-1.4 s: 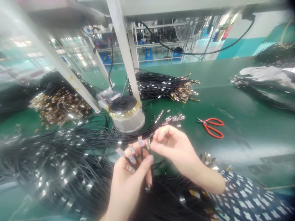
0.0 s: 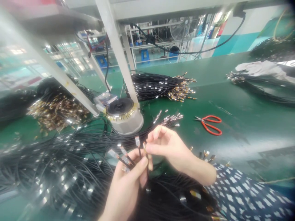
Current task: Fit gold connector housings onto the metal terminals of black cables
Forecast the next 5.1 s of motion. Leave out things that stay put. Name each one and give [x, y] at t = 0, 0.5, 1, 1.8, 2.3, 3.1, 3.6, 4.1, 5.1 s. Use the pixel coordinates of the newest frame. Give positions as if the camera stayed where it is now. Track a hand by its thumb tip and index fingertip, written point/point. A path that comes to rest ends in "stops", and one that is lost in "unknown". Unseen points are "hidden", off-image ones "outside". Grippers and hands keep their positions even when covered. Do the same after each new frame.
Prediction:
red-handled scissors: [209, 124] [209, 124] [209, 124] [209, 124] [209, 124] [218, 129] [212, 154] [212, 159] [210, 132]
small bunch of black cables with metal terminals: [130, 161] [131, 161] [132, 158] [121, 156] [120, 157] [147, 158] [152, 165] [153, 169] [135, 159]
black cable with metal terminal: [146, 150] [145, 151] [149, 153] [173, 137] [173, 137] [173, 137] [173, 137] [173, 137] hidden
black cable with metal terminal: hidden hidden hidden hidden hidden [170, 151] [173, 160] [174, 164] [154, 148]
left hand: [150, 156]/[148, 153] [152, 156]/[148, 162] [152, 159]/[150, 163] [139, 149]/[145, 160] [136, 148]/[145, 153] [166, 154]/[169, 155] [170, 162]/[174, 165] [175, 165]/[178, 168] [147, 151]/[155, 149]
right hand: [146, 151]/[156, 140] [148, 152]/[160, 143] [147, 157]/[152, 142] outside [179, 149]/[180, 151] [215, 130]/[211, 137] [199, 155]/[215, 153] [198, 166]/[210, 159] [149, 153]/[152, 157]

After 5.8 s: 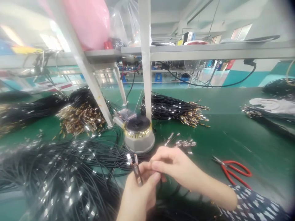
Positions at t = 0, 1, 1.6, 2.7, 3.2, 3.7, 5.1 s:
small bunch of black cables with metal terminals: [137, 173] [135, 171] [139, 174] [142, 178] [142, 178] [142, 179] [141, 176]
black cable with metal terminal: hidden [153, 162] [159, 163] [163, 167] stops
left hand: [162, 170]/[159, 168] [158, 169]/[156, 171] [163, 169]/[159, 161] [166, 174]/[163, 164] [166, 174]/[163, 164] [166, 174]/[161, 162] [165, 175]/[160, 182]
right hand: [150, 167]/[151, 173] [151, 123]/[152, 124] [167, 161]/[170, 166] [165, 167]/[169, 171] [165, 167]/[168, 171] [164, 165]/[168, 171] [160, 169]/[162, 171]

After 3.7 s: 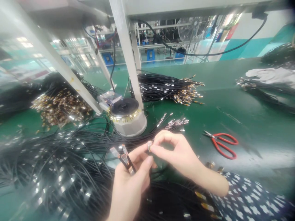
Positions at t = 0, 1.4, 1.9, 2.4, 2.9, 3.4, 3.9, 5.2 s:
small bunch of black cables with metal terminals: [128, 163] [126, 161] [136, 158] [143, 154] [136, 161] [145, 168] [139, 168] [135, 176]
black cable with metal terminal: [150, 148] [147, 148] [174, 166] [174, 166] hidden hidden hidden hidden
black cable with metal terminal: hidden hidden hidden [147, 141] [153, 145] [172, 161] [157, 151] [156, 153]
left hand: [153, 155]/[149, 144] [152, 157]/[148, 163] [162, 168]/[161, 161] [157, 156]/[158, 162] [156, 154]/[154, 150] [170, 171]/[165, 169] [163, 161]/[157, 147] [159, 165]/[153, 148]
right hand: [151, 147]/[155, 152] [146, 152]/[148, 153] [162, 143]/[159, 152] [145, 149]/[149, 148] [152, 150]/[154, 150] [163, 175]/[165, 143] [173, 151]/[178, 144] [158, 155]/[166, 147]

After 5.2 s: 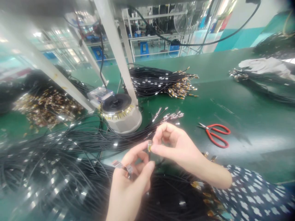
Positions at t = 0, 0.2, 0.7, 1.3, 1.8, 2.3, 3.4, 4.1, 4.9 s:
small bunch of black cables with metal terminals: [129, 173] [128, 172] [126, 162] [125, 161] [125, 162] [138, 157] [131, 152] stops
black cable with metal terminal: [150, 148] [149, 148] [146, 146] [147, 146] [148, 158] hidden hidden hidden hidden
left hand: [153, 160]/[147, 144] [153, 160]/[146, 143] [150, 157]/[144, 153] [150, 156]/[148, 153] [151, 160]/[152, 167] [159, 162]/[159, 159] [138, 148]/[145, 152] stops
right hand: [151, 150]/[159, 142] [150, 148]/[158, 142] [151, 148]/[158, 139] [148, 147]/[162, 138] [146, 158]/[155, 138] [166, 179]/[163, 180] [134, 103]/[134, 107] [129, 108]/[132, 106] [126, 110]/[127, 104]

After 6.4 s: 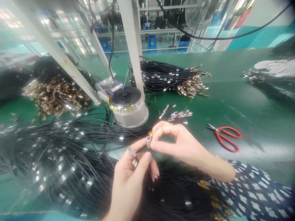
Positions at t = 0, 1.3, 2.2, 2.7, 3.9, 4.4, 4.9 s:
small bunch of black cables with metal terminals: [136, 160] [134, 158] [135, 155] [141, 155] [158, 158] [151, 161] [140, 161]
black cable with metal terminal: [149, 143] [146, 143] [147, 143] [153, 153] hidden hidden hidden
black cable with metal terminal: hidden hidden hidden hidden hidden [164, 156] [156, 144]
left hand: [149, 152]/[149, 139] [148, 148]/[149, 151] [150, 147]/[150, 153] [155, 153]/[160, 163] [177, 162]/[171, 167] [159, 150]/[168, 160] [162, 153]/[158, 149]
right hand: [150, 146]/[154, 149] [152, 142]/[151, 146] [150, 141]/[152, 146] [158, 148]/[155, 155] [162, 145]/[162, 146] [159, 143]/[162, 146] [167, 136]/[169, 133]

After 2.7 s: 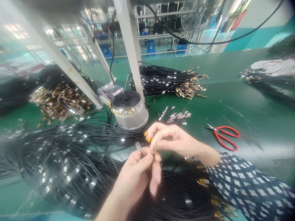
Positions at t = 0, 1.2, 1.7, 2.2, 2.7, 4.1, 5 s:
small bunch of black cables with metal terminals: [141, 154] [157, 157] [150, 160] [140, 160] [141, 163] [136, 160] [133, 161]
black cable with metal terminal: hidden hidden [163, 155] [156, 144] [159, 145] [154, 143] [151, 144]
left hand: [154, 152]/[159, 161] [176, 161]/[170, 166] [158, 149]/[168, 159] [161, 152]/[157, 149] [160, 154]/[158, 143] [155, 148]/[154, 146] [157, 150]/[154, 158]
right hand: [156, 146]/[154, 154] [161, 145]/[161, 145] [158, 142]/[161, 145] [165, 135]/[167, 133] [163, 148]/[168, 138] [164, 136]/[164, 134] [156, 144]/[158, 148]

